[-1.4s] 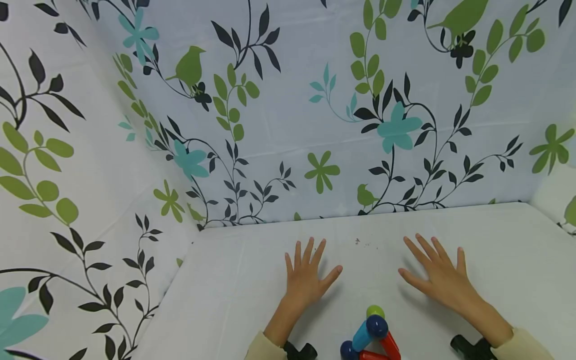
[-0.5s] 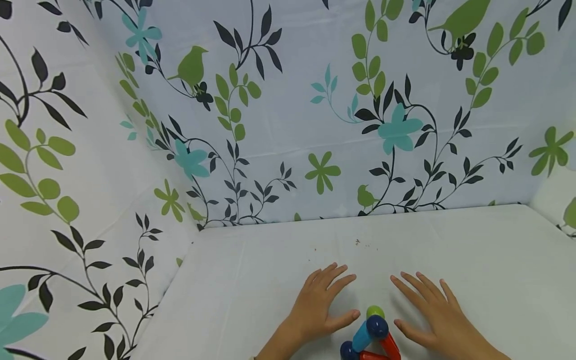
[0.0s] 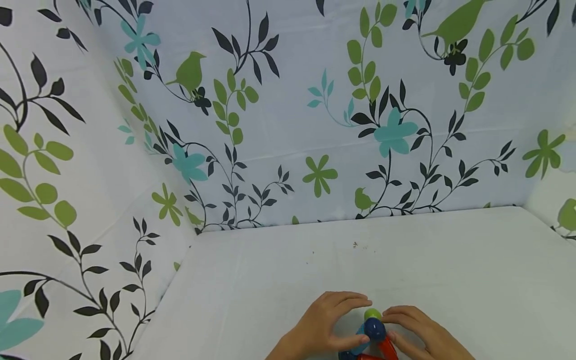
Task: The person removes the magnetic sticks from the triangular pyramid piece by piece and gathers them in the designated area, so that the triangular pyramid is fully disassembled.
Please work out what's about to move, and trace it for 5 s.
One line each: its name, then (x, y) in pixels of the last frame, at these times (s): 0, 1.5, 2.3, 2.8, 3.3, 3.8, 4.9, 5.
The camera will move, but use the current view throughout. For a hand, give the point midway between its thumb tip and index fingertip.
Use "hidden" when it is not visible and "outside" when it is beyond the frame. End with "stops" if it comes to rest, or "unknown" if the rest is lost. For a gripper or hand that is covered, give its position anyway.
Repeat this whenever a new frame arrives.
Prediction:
dark blue ball: (374, 329) (349, 312) (326, 307) (333, 315) (345, 319) (356, 328) (356, 329) (354, 325)
green ball: (373, 316) (373, 316) (369, 317) (377, 321) (390, 322) (400, 328) stops
yellow-green magnetic stick: hidden hidden (347, 312) (355, 319) (368, 322) (379, 328) stops
light blue magnetic stick: (359, 345) (347, 337) (336, 332) (343, 338) (359, 343) (370, 347) stops
light blue magnetic stick: hidden (357, 334) (358, 336) (366, 341) (383, 343) (395, 351) stops
red magnetic stick: (389, 349) (400, 339) (408, 350) (422, 347) hidden hidden (457, 341) (456, 340)
red magnetic stick: hidden (379, 339) (382, 339) (390, 342) (406, 345) hidden hidden hidden
left hand: (364, 319) (346, 310) (325, 303) (330, 312) (345, 318) (358, 329) stops
right hand: (377, 326) (387, 330) (399, 338) (399, 336) (387, 323) (376, 328) stops

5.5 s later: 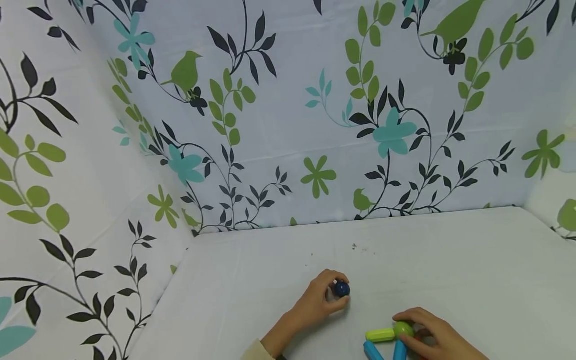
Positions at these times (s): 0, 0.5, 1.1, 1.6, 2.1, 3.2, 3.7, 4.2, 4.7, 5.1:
dark blue ball: (341, 289) (326, 255) stops
yellow-green magnetic stick: (381, 335) (380, 335) (380, 335) (380, 335) (380, 335) (381, 333) (379, 327) (379, 322) (375, 316) (369, 288)
left hand: (344, 289) (326, 254) (323, 252) (322, 254) (344, 276) (383, 331) (382, 326) (382, 324) (377, 318) (372, 290)

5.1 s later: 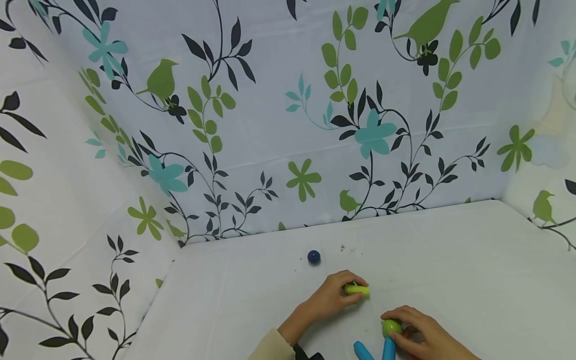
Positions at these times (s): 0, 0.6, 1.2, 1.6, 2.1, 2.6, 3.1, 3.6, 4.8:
yellow-green magnetic stick: (357, 289) (353, 262) (350, 256) stops
light blue magnetic stick: (363, 351) (363, 351) (363, 351) (363, 351) (363, 351) (363, 351) (363, 351) (362, 351) (352, 297)
left hand: (360, 290) (355, 261) (350, 256) (352, 261) (361, 279) (366, 318) (366, 356) (367, 358) (352, 296)

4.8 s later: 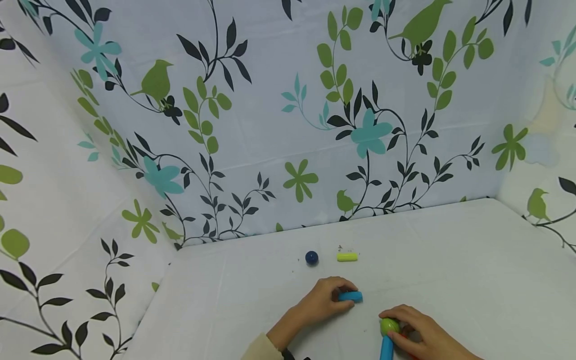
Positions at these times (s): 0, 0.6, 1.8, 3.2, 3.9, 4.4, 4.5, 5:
green ball: (390, 327) (390, 327) (387, 329) (370, 329) (366, 330) (364, 329) (364, 326) (344, 305)
light blue magnetic stick: (350, 297) (348, 273) stops
left hand: (351, 296) (344, 273) (358, 290) (370, 329) (369, 332) (369, 331) (368, 329) (348, 304)

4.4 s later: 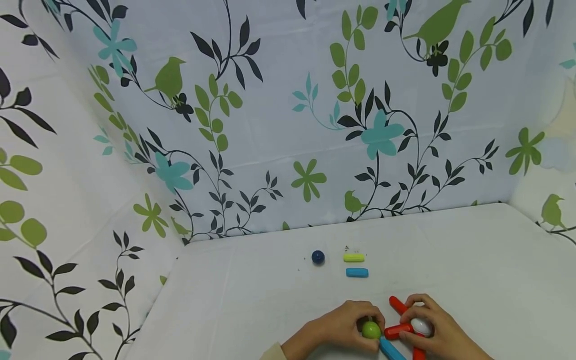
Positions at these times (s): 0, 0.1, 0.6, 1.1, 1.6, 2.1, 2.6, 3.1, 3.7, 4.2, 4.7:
green ball: (371, 331) (370, 329) (351, 306) (327, 282) (319, 275) stops
white ball: (421, 325) (422, 326) (420, 326) (417, 326) (416, 325) (414, 324) (408, 327) stops
red magnetic stick: (400, 306) (400, 306) (397, 308) (395, 308) (395, 309) (393, 309) (384, 318) (382, 324) (381, 323) (378, 318) (364, 293)
red magnetic stick: (398, 331) (398, 332) (397, 335) (396, 335) (395, 334) (394, 335) (393, 344) stops
left hand: (375, 333) (374, 331) (354, 305) (327, 280) (318, 273) (322, 270) (351, 292) (379, 324) (385, 323) (380, 315) (364, 293)
right hand: (393, 328) (394, 329) (394, 326) (395, 321) (400, 316) (400, 317) (393, 316) stops

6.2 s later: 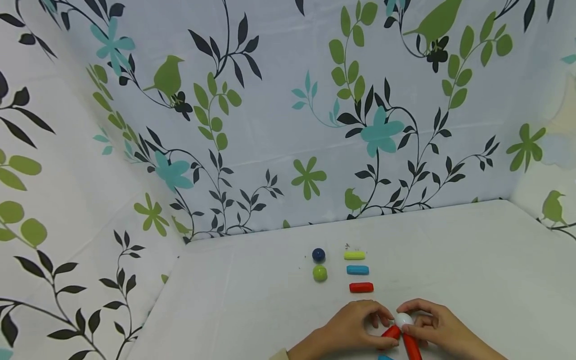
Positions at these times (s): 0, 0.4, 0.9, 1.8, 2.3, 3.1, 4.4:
light blue magnetic stick: (384, 357) (384, 357) hidden hidden hidden hidden (372, 329)
red magnetic stick: (390, 335) (384, 331) (377, 329) (366, 306) stops
left hand: (388, 328) (386, 328) (380, 327) (369, 302) (383, 329) outside (376, 329)

